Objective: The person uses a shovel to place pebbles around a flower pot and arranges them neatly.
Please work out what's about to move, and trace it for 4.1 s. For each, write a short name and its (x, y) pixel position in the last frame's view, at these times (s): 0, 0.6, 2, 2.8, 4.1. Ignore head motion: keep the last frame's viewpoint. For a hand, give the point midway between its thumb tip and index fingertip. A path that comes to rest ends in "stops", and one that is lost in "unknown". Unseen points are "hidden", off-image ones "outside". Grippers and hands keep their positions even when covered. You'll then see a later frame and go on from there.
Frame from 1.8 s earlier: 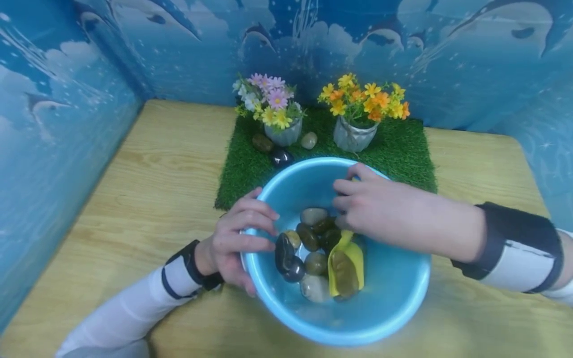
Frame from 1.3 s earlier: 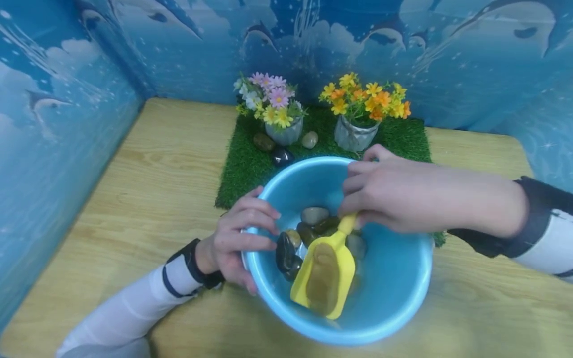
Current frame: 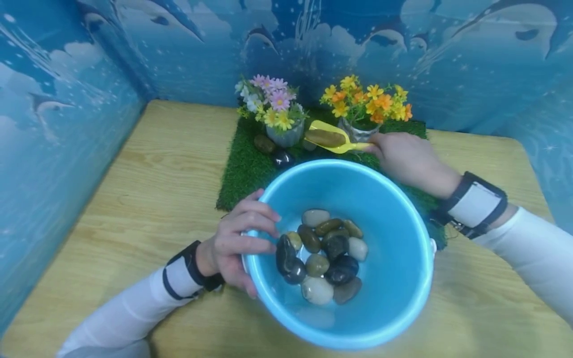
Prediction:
yellow toy shovel: (343, 144) (337, 150) (376, 127) (341, 211) (337, 256)
long tan pebble: (325, 137) (325, 141) (331, 147) stops
small dark pebble: (336, 247) (336, 247) (336, 247) (336, 247) (321, 291)
right hand: (365, 152) (356, 165) (405, 140) (361, 184) (352, 235)

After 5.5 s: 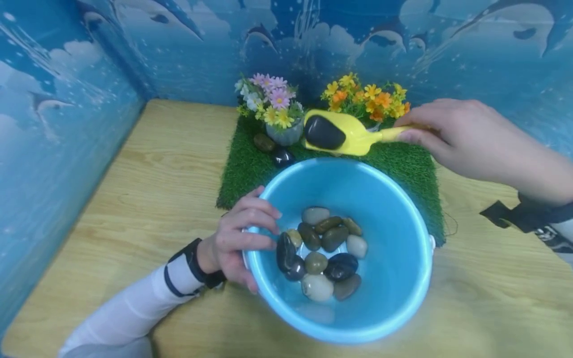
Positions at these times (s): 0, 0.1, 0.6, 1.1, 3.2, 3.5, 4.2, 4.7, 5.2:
yellow toy shovel: (360, 137) (366, 127) (344, 143) (335, 135) (341, 198) (344, 222) (345, 249) (334, 247) (341, 247)
small dark pebble: (324, 132) (330, 121) (317, 136) (313, 130) stops
large black oval pebble: (341, 266) (341, 266) (341, 266) (341, 266) (341, 266) (341, 266) (337, 276) (327, 287) (334, 296)
right hand: (396, 136) (396, 130) (364, 148) (353, 146) (370, 175) (361, 197) (353, 229) (347, 226) (351, 230)

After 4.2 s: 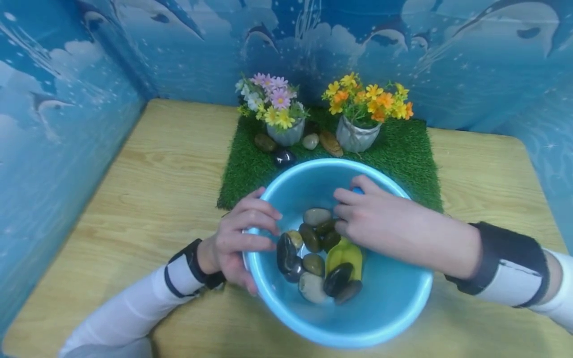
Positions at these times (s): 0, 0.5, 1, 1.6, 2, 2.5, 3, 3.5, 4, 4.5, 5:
yellow toy shovel: (346, 251) (334, 249) (342, 249) (346, 237) (351, 160) (347, 146) (328, 153) (315, 154) (308, 158) (343, 164) (336, 211)
large black oval pebble: (338, 279) (327, 290) (334, 300) (331, 287) (317, 171) (318, 143) (303, 148) (298, 157) stops
right hand: (354, 231) (348, 228) (352, 232) (364, 213) (384, 148) (374, 141) (352, 156) (348, 162) (351, 165) (372, 158) (361, 192)

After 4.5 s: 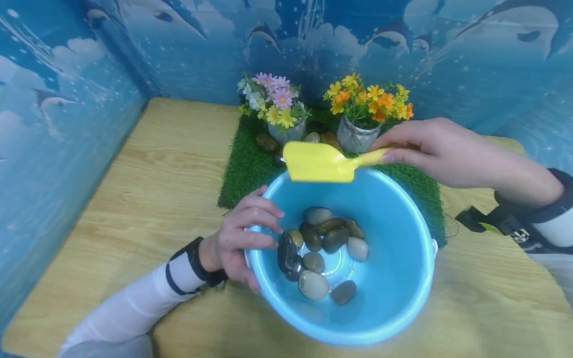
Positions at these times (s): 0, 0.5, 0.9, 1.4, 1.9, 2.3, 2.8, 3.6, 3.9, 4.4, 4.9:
yellow toy shovel: (345, 164) (337, 210) (330, 229) (328, 249) (330, 252) (342, 248) (350, 185) (354, 154) (347, 155) (360, 157) (384, 154)
round olive-beige pebble: (313, 263) (313, 263) (313, 263) (304, 280) (316, 291) (325, 294) (314, 202) (337, 145) (338, 147) (341, 151) (344, 155)
large white pebble: (313, 284) (313, 284) (313, 284) (318, 296) (316, 295) stops
right hand: (373, 158) (362, 192) (351, 209) (349, 227) (345, 237) (358, 228) (382, 168) (379, 160) (375, 165) (388, 168) (415, 170)

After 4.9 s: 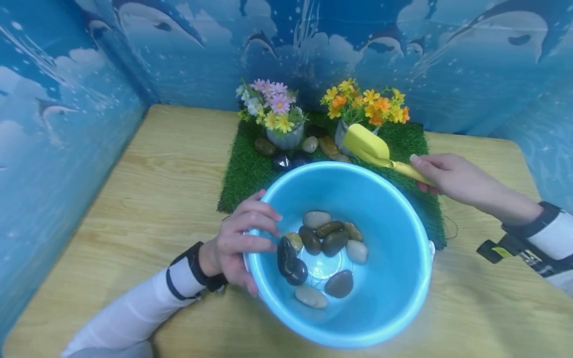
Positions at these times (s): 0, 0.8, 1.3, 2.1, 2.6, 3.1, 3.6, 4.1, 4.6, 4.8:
yellow toy shovel: (381, 156) (351, 193) (337, 219) (335, 247) (333, 249) (335, 256) (334, 253) (337, 251) (331, 242) (331, 240)
dark olive oval pebble: (334, 243) (334, 243) (334, 243) (324, 287) (324, 286) (327, 290) (323, 291) (319, 291) (304, 276) (303, 274)
flat gray-brown pebble: (338, 283) (338, 283) (338, 283) (341, 296) (341, 297) (340, 296) (334, 300) (329, 300) (310, 294) (308, 292)
large white pebble: (311, 296) (311, 296) (311, 296) (311, 296) (303, 294) (301, 291) (303, 286) stops
right hand: (413, 172) (383, 174) (352, 195) (346, 221) (347, 225) (346, 232) (346, 230) (351, 230) (352, 221) (353, 219)

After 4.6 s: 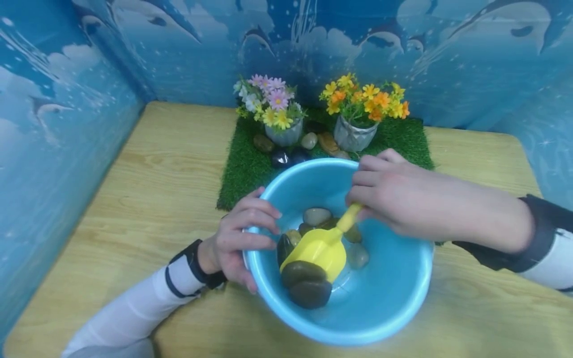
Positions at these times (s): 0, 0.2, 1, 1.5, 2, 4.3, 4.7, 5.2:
yellow toy shovel: (330, 240) (331, 237) (368, 198) (414, 147) (421, 151) hidden (330, 205) (338, 221)
dark olive oval pebble: (304, 274) (302, 272) (332, 220) (378, 153) (391, 147) (381, 147) stops
flat gray-brown pebble: (310, 292) (308, 291) (301, 273) stops
narrow brown pebble: (327, 227) (327, 227) (327, 227) (327, 227) (327, 227) (327, 227) (327, 227) (336, 245)
right hand: (352, 219) (352, 216) (408, 176) (456, 134) (455, 151) unknown

